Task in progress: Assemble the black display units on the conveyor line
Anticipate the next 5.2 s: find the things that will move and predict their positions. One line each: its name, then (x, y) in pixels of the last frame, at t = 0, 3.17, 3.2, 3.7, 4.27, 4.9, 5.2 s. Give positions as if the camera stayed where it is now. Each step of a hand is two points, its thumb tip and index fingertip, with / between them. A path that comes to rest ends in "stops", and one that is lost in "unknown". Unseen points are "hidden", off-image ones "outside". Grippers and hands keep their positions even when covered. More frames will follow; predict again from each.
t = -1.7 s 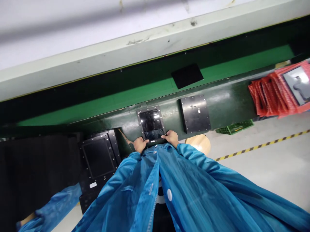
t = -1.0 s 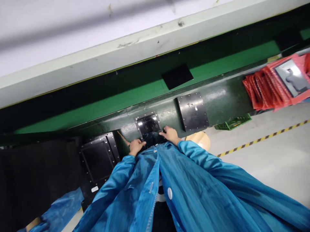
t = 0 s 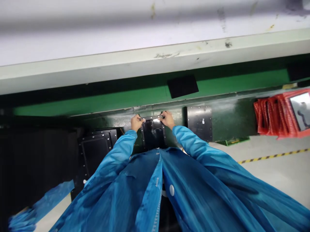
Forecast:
black cover plate with label: hidden (105, 155) (104, 156) (123, 153) (138, 153) (118, 153) (118, 153)
black fixture frame: hidden (106, 148) (106, 149) (129, 146) (142, 146) (135, 144) (136, 144)
left hand: (145, 119)/(143, 118) (101, 149)/(94, 148) (101, 149)/(92, 149) (127, 143)/(117, 139) (137, 141)/(143, 138) (124, 148)/(128, 149) (124, 147)/(128, 150)
right hand: (160, 119)/(161, 116) (167, 134)/(166, 135) (159, 137)/(160, 138) (129, 139)/(132, 139) (136, 138)/(142, 138) (122, 144)/(130, 141) (123, 146)/(131, 143)

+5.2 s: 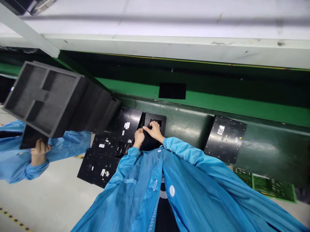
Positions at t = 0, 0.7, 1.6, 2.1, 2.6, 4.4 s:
black cover plate with label: (140, 127) (126, 120) (129, 120) stops
black fixture frame: (154, 131) (164, 124) (177, 125) (173, 128) (178, 135) (170, 131)
glossy black display panel: (172, 91) (172, 91) (168, 83) (176, 81) (178, 128) (171, 130)
left hand: (142, 130)/(144, 133) (114, 120)/(117, 123) (160, 97)/(159, 82) (153, 89)/(150, 88) (157, 120)/(153, 118) unknown
right hand: (143, 127)/(150, 128) (169, 120)/(170, 120) (192, 112)/(191, 118) (178, 117)/(183, 117) (199, 124)/(190, 126) (179, 134)/(180, 132)

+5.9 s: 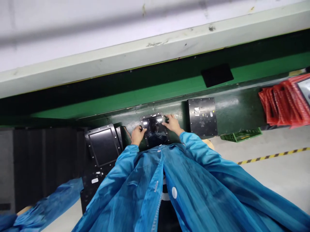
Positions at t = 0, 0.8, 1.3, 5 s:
black cover plate with label: (104, 146) (104, 146) (100, 147) (210, 119)
left hand: (146, 130)/(142, 130) (147, 117)/(144, 116) (104, 149)/(89, 154) (203, 108)/(200, 97)
right hand: (162, 125)/(164, 119) (160, 113)/(162, 111) (155, 127)/(155, 127) (228, 131)/(215, 130)

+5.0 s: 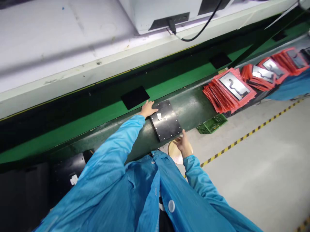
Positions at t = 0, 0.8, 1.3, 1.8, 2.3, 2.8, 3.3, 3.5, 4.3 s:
black cover plate with label: (70, 175) (70, 175) (68, 178) (94, 163) (74, 174) (76, 179) (62, 177) (63, 177) (65, 177)
black fixture frame: hidden hidden (79, 172) (105, 155) (97, 161) (101, 164) (104, 155) (106, 147) (122, 140)
left hand: (158, 113)/(154, 103) (97, 154)/(95, 149) (78, 173)/(67, 178) (94, 158)/(105, 150) (88, 165)/(93, 161) (85, 170)/(92, 171) (57, 180)/(63, 183) unknown
right hand: (181, 127)/(175, 128) (147, 147)/(148, 148) (84, 167)/(89, 166) (96, 155)/(102, 151) (85, 163)/(94, 156) (85, 174)/(93, 164) (99, 151)/(103, 147) (105, 139)/(105, 138) (127, 134)/(130, 131)

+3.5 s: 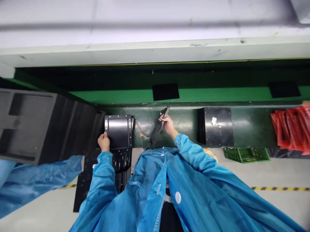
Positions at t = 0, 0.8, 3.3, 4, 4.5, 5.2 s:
black fixture frame: (159, 126) (166, 125) (163, 128) (165, 129) stops
glossy black display panel: (166, 92) (166, 92) (163, 127) (165, 128) stops
right hand: (163, 119)/(161, 117) (173, 123)/(175, 122) unknown

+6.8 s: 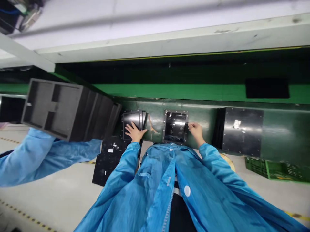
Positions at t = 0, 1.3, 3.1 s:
black cover plate with label: (132, 125) (175, 130) (247, 133)
left hand: (144, 129)/(131, 123) (167, 131)/(165, 128) unknown

